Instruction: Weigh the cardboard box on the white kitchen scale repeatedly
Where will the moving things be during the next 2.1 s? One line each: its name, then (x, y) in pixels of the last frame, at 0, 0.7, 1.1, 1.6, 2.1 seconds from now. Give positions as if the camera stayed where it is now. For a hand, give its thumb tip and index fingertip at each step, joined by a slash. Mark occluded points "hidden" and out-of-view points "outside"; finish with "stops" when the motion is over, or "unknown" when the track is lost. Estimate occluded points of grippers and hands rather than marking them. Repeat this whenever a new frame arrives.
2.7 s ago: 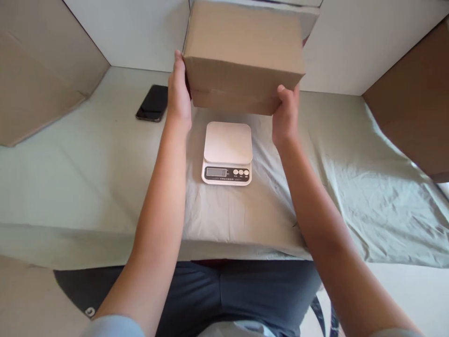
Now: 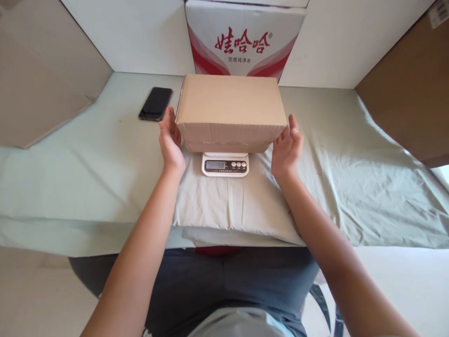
right hand: (293, 128)/(287, 112) (283, 127)/(276, 119) stops

